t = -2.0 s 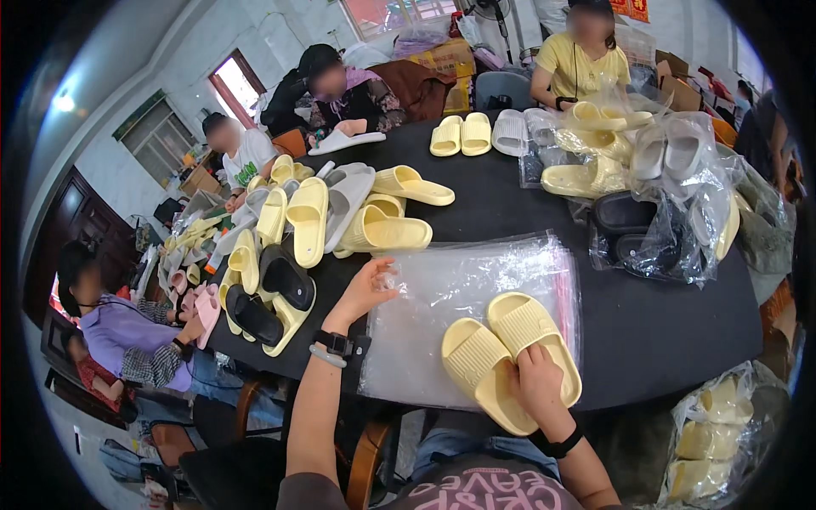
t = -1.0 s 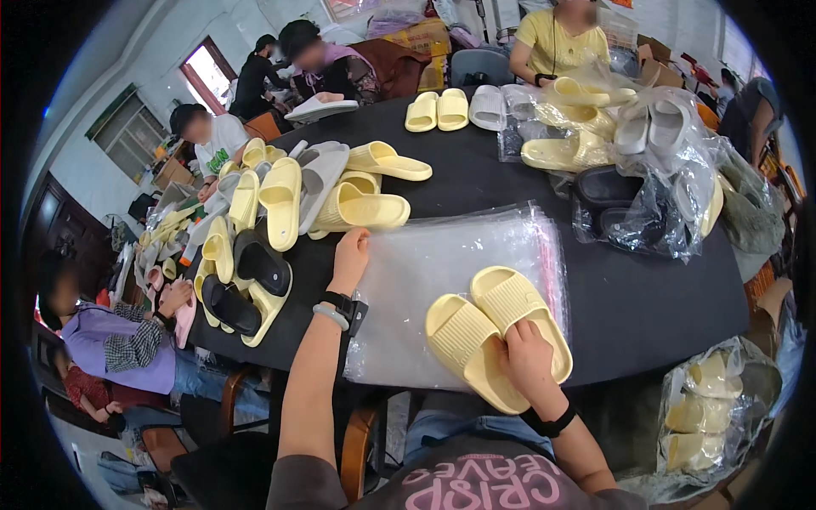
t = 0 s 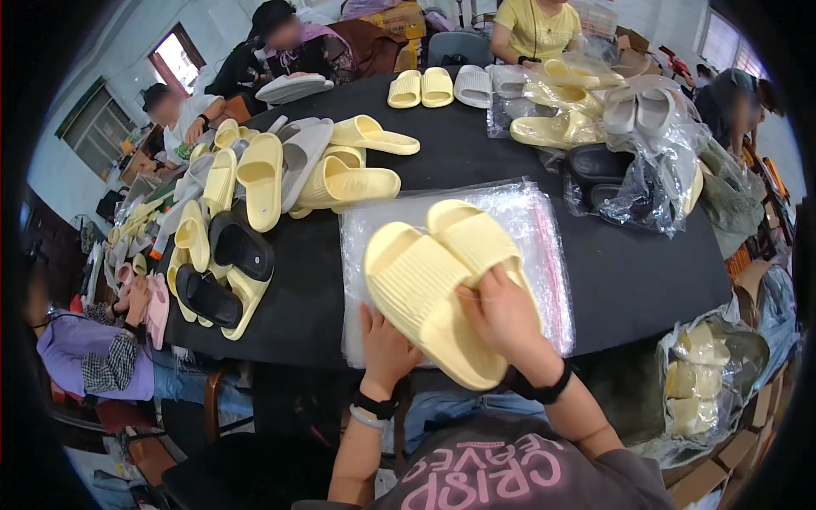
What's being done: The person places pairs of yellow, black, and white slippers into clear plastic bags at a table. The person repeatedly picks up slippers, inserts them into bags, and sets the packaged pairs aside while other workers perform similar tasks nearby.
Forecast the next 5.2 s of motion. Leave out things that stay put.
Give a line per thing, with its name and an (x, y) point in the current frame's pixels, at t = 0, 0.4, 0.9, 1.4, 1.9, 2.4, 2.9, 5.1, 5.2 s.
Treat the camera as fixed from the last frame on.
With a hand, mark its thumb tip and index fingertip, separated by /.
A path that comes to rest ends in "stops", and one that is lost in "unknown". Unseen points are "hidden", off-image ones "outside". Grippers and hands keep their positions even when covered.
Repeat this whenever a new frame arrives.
pair of yellow slippers: (449, 288) (440, 284) (445, 285) (335, 274) (203, 198) (180, 226) stops
pair of black slippers: (615, 182) (615, 182) (615, 182) (615, 182) (615, 182) (615, 182) (615, 182) (641, 229) (616, 235)
clear plastic bag: (622, 187) (622, 187) (622, 187) (622, 187) (622, 187) (622, 187) (622, 187) (646, 211) (622, 212)
left hand: (425, 335)/(414, 304) (402, 323)/(394, 302) (461, 306)/(454, 275) (329, 293)/(323, 279) (233, 220)/(214, 200) (372, 303)/(345, 281) (387, 301)/(354, 270) (455, 321)/(432, 287) (453, 321)/(429, 287)
right hand: (463, 292)/(471, 272) (489, 306)/(491, 276) (513, 320)/(506, 300) (509, 323)/(502, 307) (506, 323)/(502, 307) (550, 303)/(561, 266) (563, 291)/(579, 254) (693, 129)/(681, 102) (674, 117)/(659, 96)

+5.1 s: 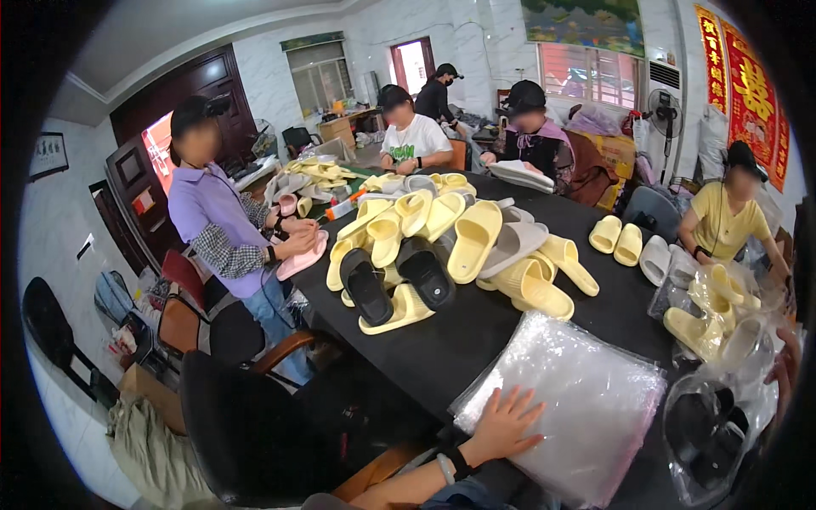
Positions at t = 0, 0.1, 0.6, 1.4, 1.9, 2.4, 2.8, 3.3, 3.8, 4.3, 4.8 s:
pair of black slippers: (705, 433) (687, 430) (597, 397) (598, 387) (572, 422) (568, 420) (568, 405) (569, 412) (573, 410) (574, 407) (602, 416)
clear plastic bag: (717, 421) (701, 414) (605, 392) (593, 396) (571, 423) (565, 422) (559, 413) (555, 419) (559, 416) stops
left hand: (540, 436)/(543, 402) (539, 435)/(541, 401) (534, 435)/(529, 407) (529, 438)/(523, 411) (507, 434)/(521, 403) (513, 440)/(525, 399) (506, 440)/(503, 425) (478, 416)/(474, 392) (473, 412)/(475, 403) (462, 415)/(458, 401) (458, 424)/(465, 409)
right hand: (777, 361)/(779, 335) (768, 348)/(767, 328) (677, 357)/(671, 346) (623, 435)/(606, 432) (610, 462)/(601, 448) (573, 428)/(575, 397) (575, 414)/(570, 397) (582, 419)/(573, 407) (584, 419)/(574, 398) (586, 418)/(574, 402) (618, 427)/(609, 412)

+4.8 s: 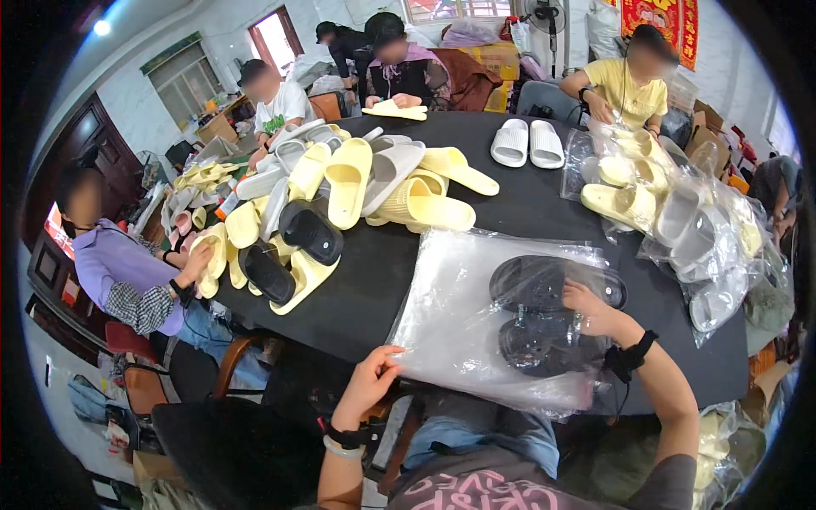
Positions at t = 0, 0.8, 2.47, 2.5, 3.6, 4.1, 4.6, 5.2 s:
pair of black slippers: (551, 315) (551, 313) (516, 328) (512, 329) (587, 335) (585, 329) (536, 311) (492, 313)
left hand: (401, 371)/(400, 353) (449, 322)/(439, 295) (437, 336)/(441, 303) (435, 336)/(439, 303) (425, 330)/(427, 306) (484, 372)/(497, 343) (500, 341)/(501, 314) (485, 329)/(483, 302)
right hand: (574, 322)/(557, 309) (572, 323)/(563, 313) (519, 317)/(532, 328) (518, 316)/(532, 327) (671, 311)/(671, 302) (554, 379)/(555, 370) (562, 406)/(565, 403) (523, 391)/(535, 355)

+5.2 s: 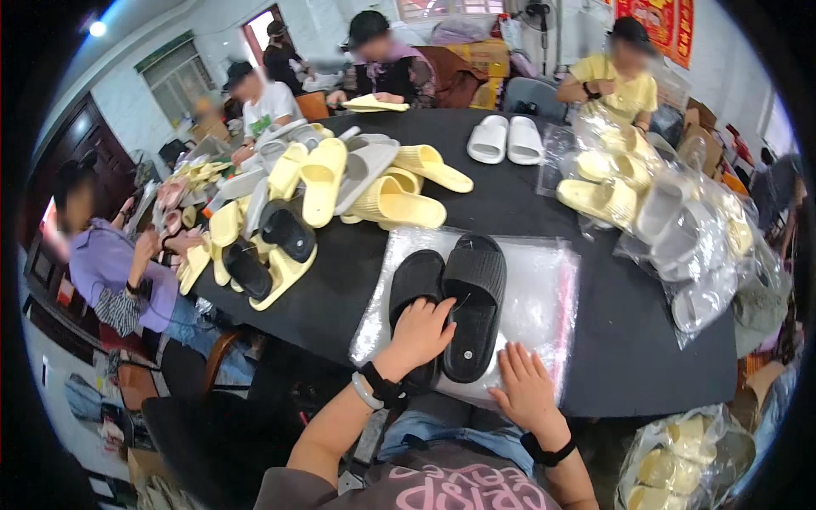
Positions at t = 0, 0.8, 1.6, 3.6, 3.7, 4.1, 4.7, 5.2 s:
pair of black slippers: (449, 310) (218, 187) (232, 197) stops
pair of pale gray slippers: (667, 222) (667, 222) (667, 222) (669, 238) (667, 237) (491, 293) (484, 308) (476, 308)
clear plastic bag: (667, 226) (667, 226) (667, 226) (680, 222) (677, 217) (505, 292) (496, 301) (492, 304)
left hand: (453, 326)/(451, 299) (250, 190)/(243, 170) (403, 334)/(396, 301) (483, 378)/(474, 332) (482, 377)/(474, 331) (487, 375)/(478, 335) (482, 377)/(474, 340) (478, 379)/(470, 341)
right hand: (490, 389)/(504, 353) (493, 395)/(509, 355) (499, 379)/(519, 343) (753, 160)/(725, 132) (752, 154)/(719, 124) (613, 210)/(586, 229) (609, 345)/(628, 338) (666, 326)/(678, 319)

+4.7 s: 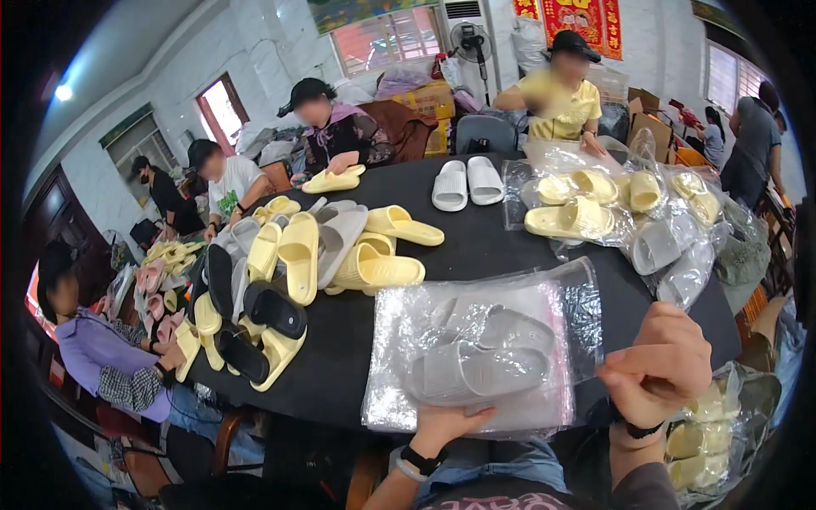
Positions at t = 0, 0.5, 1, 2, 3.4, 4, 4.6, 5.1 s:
pair of pale gray slippers: (482, 351) (476, 350) (479, 356) (487, 349) (465, 364) (459, 371) (465, 361) (456, 364)
clear plastic bag: (491, 342) (493, 342) (495, 341) (501, 344) (469, 365) (462, 372) (463, 360) (458, 360)
left hand: (494, 412)/(478, 381) (490, 415)/(474, 382) (488, 417)/(469, 379) (476, 410)/(460, 384) (379, 405)/(368, 386) (374, 404)/(363, 381) (400, 376)/(387, 354) (404, 376)/(392, 353)
right hand: (602, 358)/(617, 348) (652, 322)/(661, 313) (667, 309)/(672, 301) (553, 359)/(555, 320) (557, 421)/(550, 421) (604, 382)/(580, 383) (501, 336)/(504, 294) (467, 381)/(460, 351)

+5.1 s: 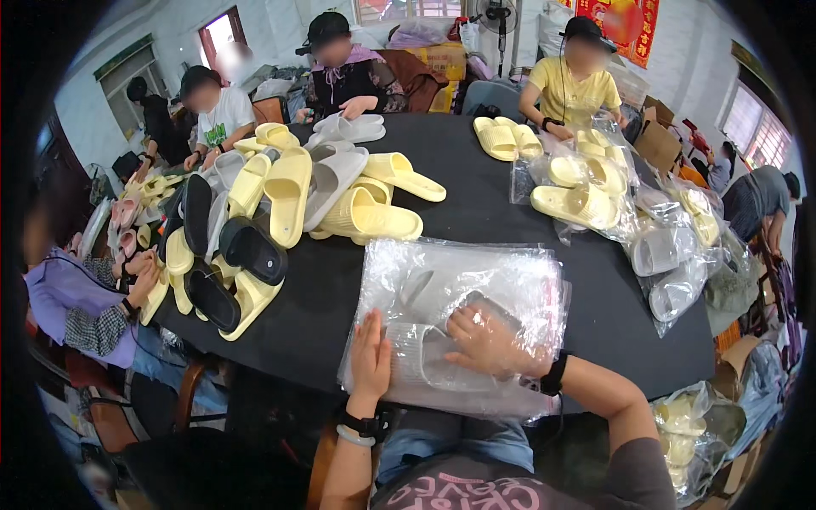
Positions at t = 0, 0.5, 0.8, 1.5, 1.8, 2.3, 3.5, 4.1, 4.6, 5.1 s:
pair of pale gray slippers: (446, 334) (460, 341) (468, 351) (542, 346) (621, 332) (462, 338) (437, 318) (205, 203) (208, 235) (208, 235)
right hand: (454, 353)/(450, 319) (493, 364)/(490, 349) (504, 377)/(501, 359) (553, 359)/(552, 356) (629, 343)/(627, 334) (449, 346)/(453, 333) (498, 379)/(509, 347) (497, 379)/(504, 353) (496, 378)/(504, 352) (485, 377)/(494, 350)

